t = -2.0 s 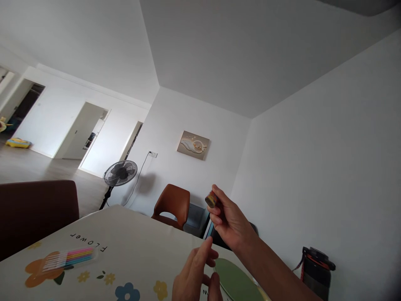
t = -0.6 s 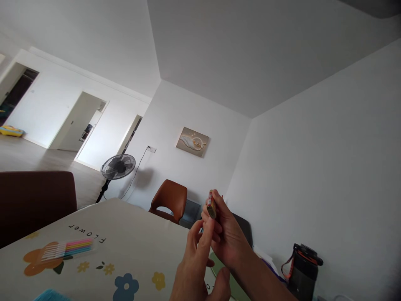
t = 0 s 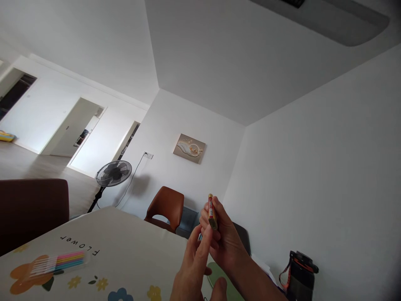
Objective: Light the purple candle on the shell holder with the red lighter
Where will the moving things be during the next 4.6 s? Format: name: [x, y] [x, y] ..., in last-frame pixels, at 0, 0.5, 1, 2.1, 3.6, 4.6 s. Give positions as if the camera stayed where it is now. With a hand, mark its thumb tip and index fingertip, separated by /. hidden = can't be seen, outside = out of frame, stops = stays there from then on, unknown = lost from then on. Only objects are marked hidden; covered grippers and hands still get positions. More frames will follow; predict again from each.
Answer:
red and yellow lighter: [212, 212] [211, 214] [207, 216] [209, 217] [234, 277] outside
left hand: [211, 285]/[207, 227] [216, 293]/[207, 228] [218, 297]/[202, 224] [220, 294]/[201, 223] [192, 270]/[184, 258] [187, 293]/[184, 282]
right hand: [212, 197]/[209, 213] [213, 197]/[209, 214] [209, 198]/[210, 218] [212, 201]/[212, 219] [228, 277]/[226, 279] [220, 288]/outside

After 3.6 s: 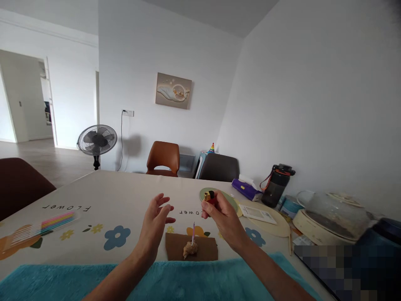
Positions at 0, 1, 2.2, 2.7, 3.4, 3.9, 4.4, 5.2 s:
red and yellow lighter: [211, 199] [205, 222] [199, 226] [202, 222] [199, 225] [217, 199] [332, 203] [230, 261]
left hand: [169, 203]/[165, 194] [171, 218]/[172, 209] [181, 210]/[184, 205] [182, 210]/[184, 206] [182, 211]/[184, 207] [170, 213]/[172, 212] [168, 211]/[168, 207] [169, 215]/[170, 210]
right hand: [204, 201]/[204, 202] [204, 206]/[201, 225] [198, 213]/[201, 232] [202, 207]/[204, 228] [199, 214]/[202, 228] [213, 192]/[215, 196] [282, 203]/[264, 202] [243, 223]/[243, 232]

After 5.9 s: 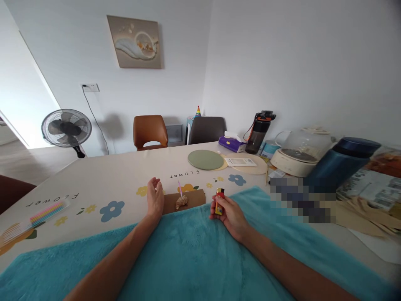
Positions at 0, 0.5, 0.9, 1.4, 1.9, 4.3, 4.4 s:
left hand: [159, 182]/[157, 178] [158, 175]/[155, 167] [186, 255]/[187, 239] [181, 250]/[184, 238] [180, 250]/[183, 238] [140, 251]/[160, 220] [62, 283]/[126, 227]
right hand: [215, 196]/[213, 198] [223, 191]/[218, 197] [225, 191]/[218, 197] [225, 194]/[225, 197] [225, 195]/[226, 197] unknown

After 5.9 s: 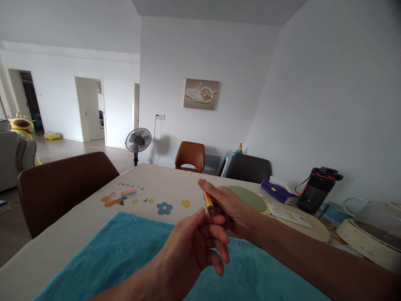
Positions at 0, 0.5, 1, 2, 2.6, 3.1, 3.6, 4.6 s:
red and yellow lighter: [209, 201] [199, 188] [192, 184] [164, 139] [157, 130] [150, 128] [151, 127] [156, 90]
left hand: [204, 207]/[226, 221] [197, 199]/[216, 207] [189, 193]/[210, 202] [159, 176]/[173, 158] [154, 180]/[168, 150] [153, 186]/[165, 152] [144, 186]/[165, 149] [145, 175]/[174, 155]
right hand: [197, 179]/[211, 206] [190, 165]/[201, 192] [181, 160]/[196, 185] [150, 116]/[169, 146] [143, 110]/[167, 140] [136, 100]/[160, 137] [135, 104]/[164, 133] [132, 83]/[164, 86]

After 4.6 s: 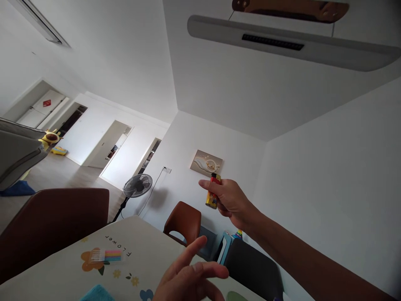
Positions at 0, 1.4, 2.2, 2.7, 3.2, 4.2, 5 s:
red and yellow lighter: [213, 191] [202, 208] [208, 199] [214, 203] [217, 207] [211, 224] [200, 233]
left hand: [205, 256]/[209, 237] [198, 252]/[194, 216] [204, 275]/[195, 219] [205, 274]/[203, 227] [214, 293]/[205, 228] [188, 248]/[184, 223] [190, 250]/[188, 225]
right hand: [199, 181]/[218, 191] [198, 200]/[209, 219] [207, 188]/[211, 208] [212, 193]/[210, 207] [215, 197]/[212, 208] [207, 217]/[205, 228] [190, 233]/[197, 240]

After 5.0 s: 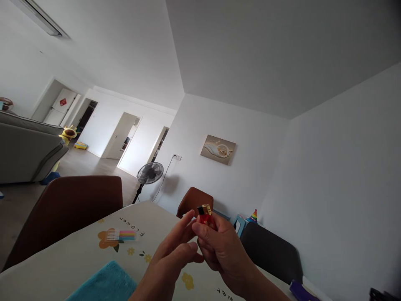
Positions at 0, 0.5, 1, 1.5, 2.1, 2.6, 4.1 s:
red and yellow lighter: [206, 220] [204, 244] [204, 245] [203, 244] [201, 242] [197, 243] outside
left hand: [193, 239]/[193, 211] [195, 231]/[205, 228] [201, 240]/[215, 241] [199, 241]/[209, 232] [198, 242]/[206, 227] [198, 245]/[211, 240] [215, 300]/[207, 283]
right hand: [193, 220]/[203, 228] [209, 215]/[199, 254] [210, 217]/[199, 253] [207, 219]/[198, 252] [203, 237]/[197, 249] [197, 239]/[194, 244] [272, 293]/outside

